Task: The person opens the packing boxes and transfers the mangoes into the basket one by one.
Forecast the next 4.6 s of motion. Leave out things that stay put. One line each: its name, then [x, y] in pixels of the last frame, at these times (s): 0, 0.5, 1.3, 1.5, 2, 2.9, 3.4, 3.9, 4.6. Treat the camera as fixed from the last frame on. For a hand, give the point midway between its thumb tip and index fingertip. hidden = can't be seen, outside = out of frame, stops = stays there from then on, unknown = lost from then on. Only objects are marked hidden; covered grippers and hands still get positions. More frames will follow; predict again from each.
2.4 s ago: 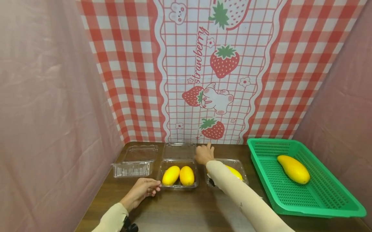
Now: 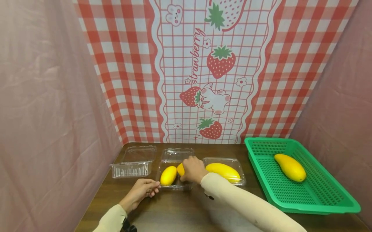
small yellow mango: [184, 170] [186, 164] [197, 156] [200, 154] [212, 151] [243, 146] [259, 146] [266, 155] [266, 162]
right hand: [188, 175] [191, 166] [200, 157] [204, 155] [216, 152] [246, 146] [261, 149] [269, 158] [269, 166]

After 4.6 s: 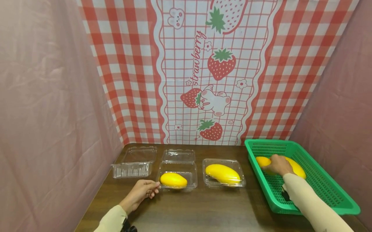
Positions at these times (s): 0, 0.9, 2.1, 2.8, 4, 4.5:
right hand: [269, 167] [268, 163] [223, 152] [188, 168] [177, 180] [178, 178]

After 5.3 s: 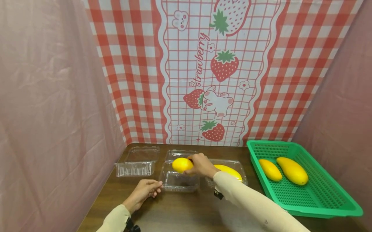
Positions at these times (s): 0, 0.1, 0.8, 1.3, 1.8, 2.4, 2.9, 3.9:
medium yellow mango: [184, 165] [185, 164] [200, 158] [214, 156] [230, 154] [249, 157] [264, 160] [286, 184]
right hand: [188, 167] [190, 165] [204, 160] [218, 159] [234, 156] [251, 158] [267, 161] [288, 185]

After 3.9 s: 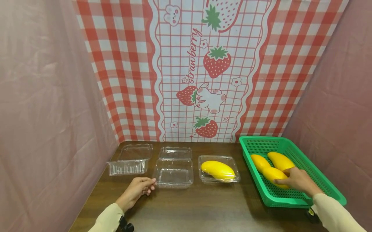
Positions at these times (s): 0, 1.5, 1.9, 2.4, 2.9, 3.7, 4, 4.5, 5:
medium yellow mango: [277, 178] hidden [282, 184] stops
left hand: [160, 181] [160, 179] [162, 180] [180, 184] [200, 184] [208, 179] stops

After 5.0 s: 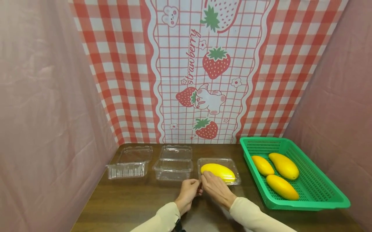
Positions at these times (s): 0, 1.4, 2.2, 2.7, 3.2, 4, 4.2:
clear plastic clamshell box: [219, 171] [217, 172] [216, 171] [215, 166] stops
right hand: [208, 179] [228, 180] [232, 169] [230, 145] [232, 137] [232, 152] [233, 156]

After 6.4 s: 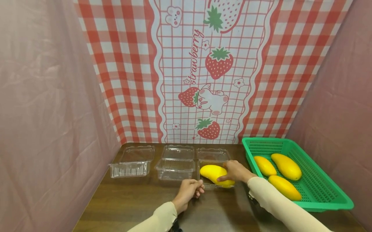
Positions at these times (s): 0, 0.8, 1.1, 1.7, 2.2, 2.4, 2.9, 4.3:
large curved yellow mango: [217, 175] [216, 174] [216, 172] [218, 164] [219, 162] [220, 161] [223, 159] [243, 155]
right hand: [223, 174] [223, 178] [224, 176] [224, 166] [225, 164] [226, 161] [230, 161] [247, 160]

